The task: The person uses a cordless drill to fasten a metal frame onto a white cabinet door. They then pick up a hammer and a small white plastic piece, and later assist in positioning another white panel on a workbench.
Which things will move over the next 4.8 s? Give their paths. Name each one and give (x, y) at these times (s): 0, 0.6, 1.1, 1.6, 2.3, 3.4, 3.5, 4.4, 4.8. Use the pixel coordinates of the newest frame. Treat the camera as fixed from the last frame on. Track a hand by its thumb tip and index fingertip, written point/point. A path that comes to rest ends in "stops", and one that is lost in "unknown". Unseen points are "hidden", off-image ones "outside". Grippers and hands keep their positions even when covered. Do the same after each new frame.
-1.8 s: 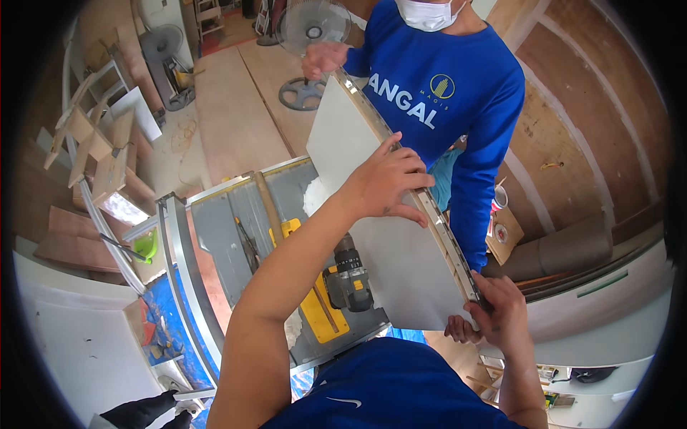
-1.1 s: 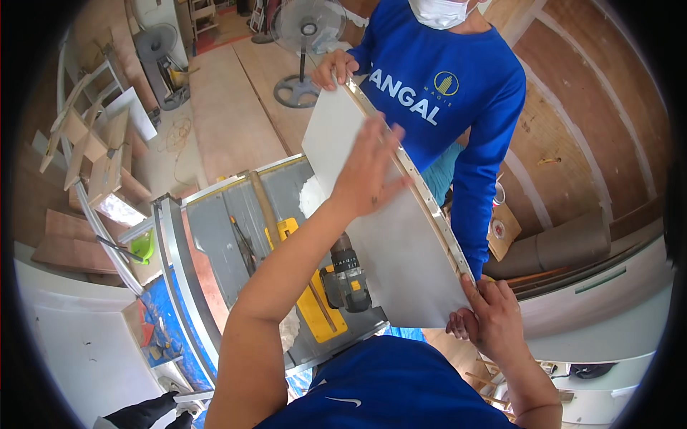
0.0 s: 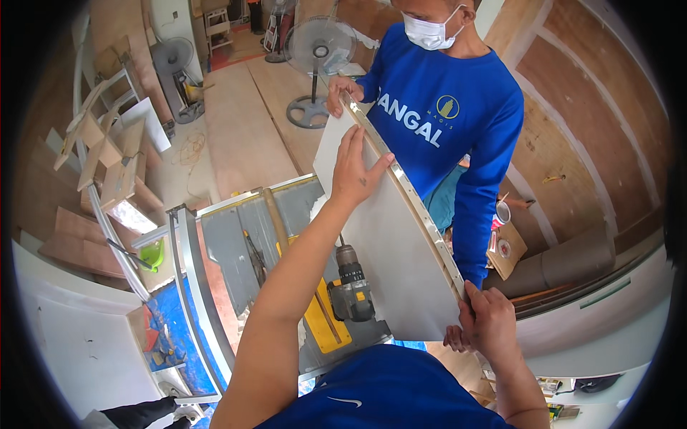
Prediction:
white cabinet door panel: (386, 231) (394, 231) (394, 228) (394, 236) (400, 248) stops
long metal hinge strip: (410, 193) (421, 188) (419, 188) (424, 201) (431, 214) (432, 212) stops
left hand: (391, 157)/(361, 128) (405, 140)/(379, 120) (386, 123)/(363, 101) (365, 124)/(364, 105) (380, 163)/(390, 140) (394, 207)/(417, 186) (390, 209)/(415, 183) (385, 216)/(402, 177) (398, 224)/(413, 183)
right hand: (463, 306)/(468, 288) (485, 294)/(480, 289) (484, 293)/(478, 292) stops

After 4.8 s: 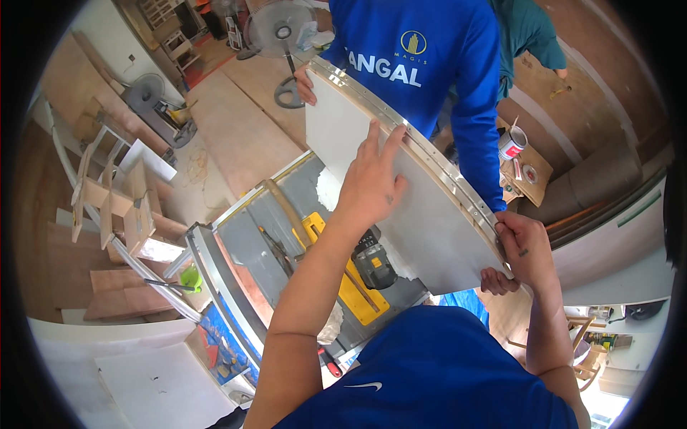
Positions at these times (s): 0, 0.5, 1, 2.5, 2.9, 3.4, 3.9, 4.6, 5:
white cabinet door panel: (408, 198) (410, 199) (418, 203) (437, 210) (428, 216) (414, 206) (399, 193) (394, 193) (391, 192)
long metal hinge strip: (426, 150) (427, 154) (435, 164) (452, 179) (445, 179) (440, 176) (423, 157) (416, 151) (411, 148)
left hand: (397, 177)/(399, 129) (393, 176)/(413, 133) (423, 211)/(455, 178) (425, 218)/(452, 175) (429, 232)/(446, 179) (453, 259)/(469, 212) (457, 270)/(470, 220) (448, 261)/(460, 206) (458, 264)/(460, 209)
right hand: (503, 226)/(496, 222) (500, 227)/(492, 220) (499, 227)/(490, 220) (494, 229)/(490, 223) (503, 239)/(491, 227) (504, 245)/(498, 238) (497, 237)/(498, 243) (499, 257)/(495, 238) (501, 255)/(499, 238)

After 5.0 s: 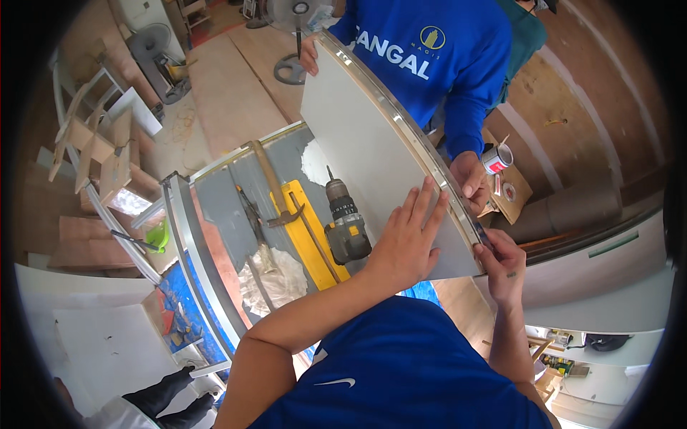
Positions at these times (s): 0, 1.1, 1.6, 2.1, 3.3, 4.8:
white cabinet door panel: (381, 166) (397, 172) (402, 180) (371, 190) (415, 179) (411, 181)
long metal hinge strip: (408, 129) (426, 148) (414, 152) (377, 203) (431, 173) (427, 175)
left hand: (434, 249)/(446, 193) (431, 195)/(435, 159) (419, 154)/(398, 135) (374, 144)/(350, 122) (451, 257)/(427, 234) (453, 263)/(422, 233)
right hand: (479, 246)/(478, 230) (462, 261)/(477, 235) (457, 275)/(469, 239) (466, 294)/(467, 248) (474, 267)/(474, 245) (473, 265)/(467, 238)

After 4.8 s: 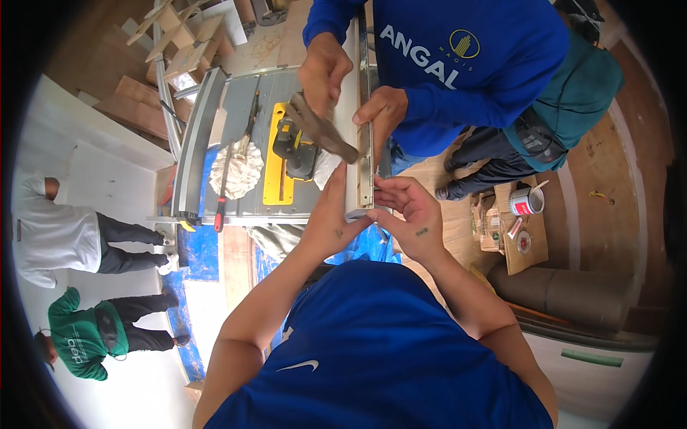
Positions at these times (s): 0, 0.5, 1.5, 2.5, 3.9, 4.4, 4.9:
white cabinet door panel: (357, 113) (351, 111) (352, 118) (340, 124) stops
long metal hinge strip: (367, 107) (362, 105) (366, 111) (358, 91) stops
metal file with red handle: (224, 184) (224, 184) (224, 184) (223, 169) (217, 183) stops
left hand: (370, 217)/(344, 161) (366, 209)/(340, 156) (360, 207)/(339, 158) (233, 175)/(223, 169) (243, 121)/(249, 113) (267, 135)/(263, 129) (246, 166)/(247, 163)
right hand: (371, 214)/(379, 182) (369, 214)/(370, 187) (384, 213)/(389, 183) (466, 196)/(420, 180) (284, 240)/(292, 237) (286, 211)/(310, 193) (302, 144)/(312, 140)

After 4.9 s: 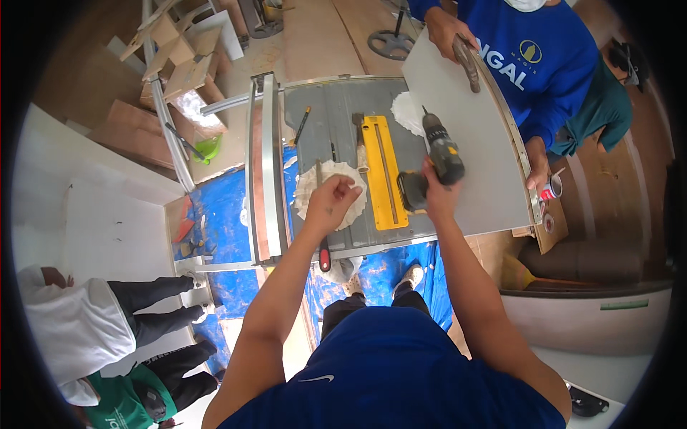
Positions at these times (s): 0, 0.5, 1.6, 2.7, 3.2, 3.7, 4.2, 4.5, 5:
grey and yellow cordless drill: (441, 156) (430, 229) (415, 248) (399, 274) (392, 253) (440, 202) (441, 198) (436, 192) (427, 198)
thin twist drill bit: (424, 109) (381, 188) (391, 218) hidden (336, 213) (357, 192) stops
dark screwdriver bit: (333, 151) (333, 151) (333, 151) (333, 151) (333, 151) (333, 151) (333, 154) (345, 137) (353, 171)
left hand: (356, 190)/(350, 186) (306, 139)/(297, 130) (345, 199)/(378, 216) (317, 219)/(346, 237) (321, 182)/(340, 196) (352, 192)/(343, 183) (329, 164)/(326, 151) (344, 132)/(340, 136) (341, 157)/(353, 162)
right hand: (426, 163)/(431, 158) (417, 251)/(422, 232) (404, 276)/(403, 234) (385, 295)/(384, 247) (375, 273)/(389, 231) (421, 229)/(435, 194) (427, 226)/(435, 195) (425, 218)/(429, 189) (465, 224)/(411, 194)

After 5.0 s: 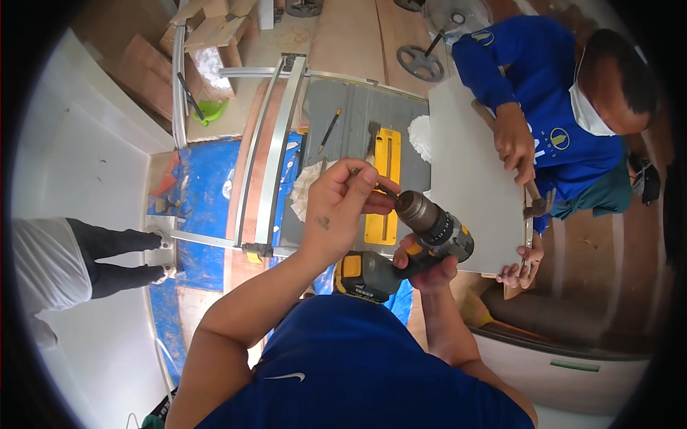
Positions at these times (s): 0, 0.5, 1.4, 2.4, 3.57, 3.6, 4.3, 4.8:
grey and yellow cordless drill: (435, 231) (412, 246) (343, 259) (299, 314) (372, 264) (376, 260) (428, 192) (426, 201)
dark screwdriver bit: (381, 189) (342, 222) (274, 227) hidden (353, 212) (359, 202) (437, 144) (432, 149)
left hand: (371, 170)/(378, 177) (341, 206)/(361, 203) (253, 198)/(282, 214) (228, 241)/(252, 256) (361, 201)/(348, 188) (366, 197)/(352, 184) (344, 203)/(348, 202) (366, 122)/(355, 121)
right hand: (458, 263)/(414, 220) (438, 281)/(390, 234) (324, 292)/(340, 247) (296, 326)/(299, 284) (370, 267)/(374, 244) (374, 264)/(382, 240) (409, 203)/(441, 182) (403, 215)/(415, 208)

